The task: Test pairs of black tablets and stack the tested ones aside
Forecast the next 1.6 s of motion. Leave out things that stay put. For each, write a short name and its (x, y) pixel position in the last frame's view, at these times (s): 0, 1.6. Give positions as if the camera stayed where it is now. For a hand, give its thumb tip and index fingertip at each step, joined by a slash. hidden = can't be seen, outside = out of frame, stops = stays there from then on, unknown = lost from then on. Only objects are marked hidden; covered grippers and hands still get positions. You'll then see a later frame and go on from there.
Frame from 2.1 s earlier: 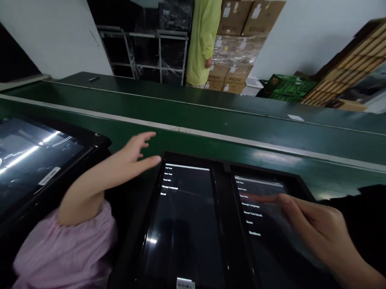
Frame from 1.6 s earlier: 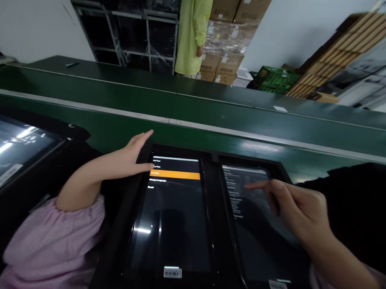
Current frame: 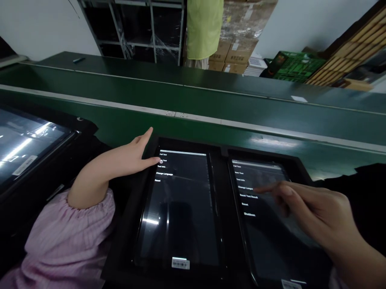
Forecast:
right hand: (278, 185)/(265, 200) (267, 184)/(253, 189)

